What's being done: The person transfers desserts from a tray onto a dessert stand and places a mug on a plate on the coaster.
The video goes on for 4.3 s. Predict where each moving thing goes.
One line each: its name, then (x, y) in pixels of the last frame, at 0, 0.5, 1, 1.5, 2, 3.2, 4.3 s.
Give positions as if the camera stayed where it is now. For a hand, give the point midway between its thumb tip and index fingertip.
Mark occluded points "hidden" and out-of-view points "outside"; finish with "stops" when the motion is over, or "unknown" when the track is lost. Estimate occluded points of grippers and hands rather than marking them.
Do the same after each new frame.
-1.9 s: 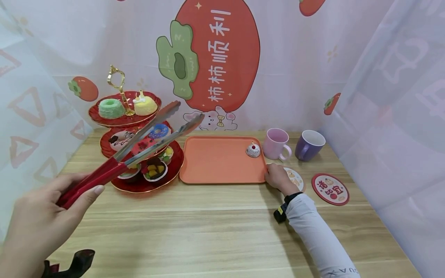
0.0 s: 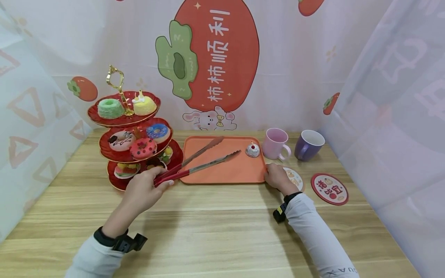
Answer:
red-handled metal tongs: (191, 166) (202, 168) (209, 168) (215, 167) (221, 166) (221, 165) (206, 167)
white cake with cherry: (253, 151) (253, 151) (253, 151) (253, 151) (253, 151) (253, 150) (244, 148)
left hand: (166, 179) (179, 180) (189, 181) (197, 177) (202, 176) (202, 176) (185, 181)

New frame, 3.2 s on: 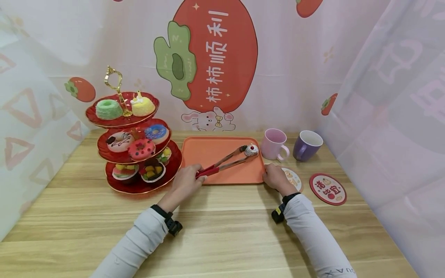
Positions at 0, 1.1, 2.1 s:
red-handled metal tongs: (220, 165) (205, 168) (173, 166)
white cake with cherry: (252, 151) (243, 148) (223, 137)
left hand: (201, 177) (183, 182) (146, 183)

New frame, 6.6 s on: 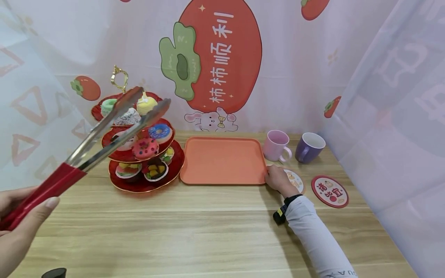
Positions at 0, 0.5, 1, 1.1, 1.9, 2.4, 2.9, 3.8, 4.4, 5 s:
red-handled metal tongs: hidden (125, 161) (153, 166) (158, 166) (183, 171) (198, 168) (206, 168) (205, 170) stops

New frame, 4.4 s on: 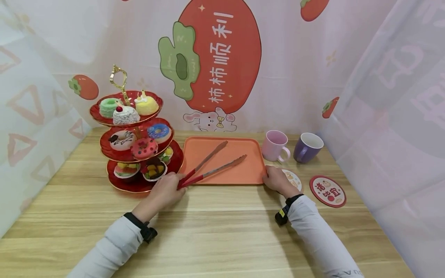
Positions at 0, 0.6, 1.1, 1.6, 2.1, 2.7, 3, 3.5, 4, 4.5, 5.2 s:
round coaster with orange lettering: (290, 182) (290, 182) (290, 182) (290, 182) (290, 182) (286, 182) (286, 183) (284, 178) (283, 174) (257, 183) (224, 201)
left hand: (182, 184) (187, 197) (183, 211) (180, 223) (176, 227) (175, 224) (176, 224) (177, 215) (183, 208) (190, 206) (201, 206)
right hand: (262, 176) (260, 179) (268, 183) (286, 180) (291, 181) (296, 176) (297, 175) (298, 173) (298, 170) (270, 176) (237, 191)

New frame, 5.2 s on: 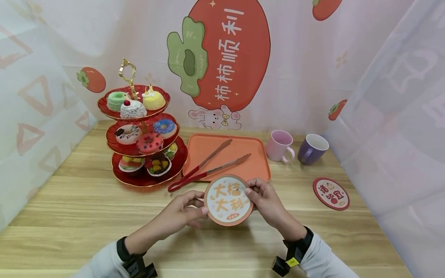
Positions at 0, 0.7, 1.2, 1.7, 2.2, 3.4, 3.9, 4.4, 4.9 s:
round coaster with orange lettering: (229, 200) (215, 209) (187, 203) (147, 203) (125, 204) (112, 213) stops
left hand: (205, 204) (200, 205) (170, 197) (131, 200) (110, 205) (88, 209) (86, 210) unknown
right hand: (241, 190) (228, 198) (235, 194) (246, 192) (248, 192) (250, 193) (248, 194) (249, 192) (264, 180)

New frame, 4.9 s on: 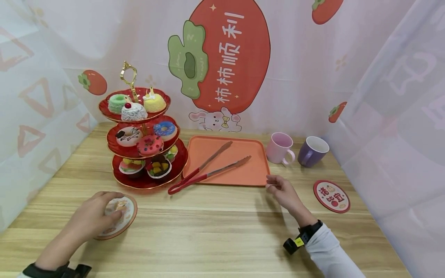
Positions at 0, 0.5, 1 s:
left hand: (119, 206) (143, 206) (163, 212)
right hand: (264, 182) (283, 172) (292, 166)

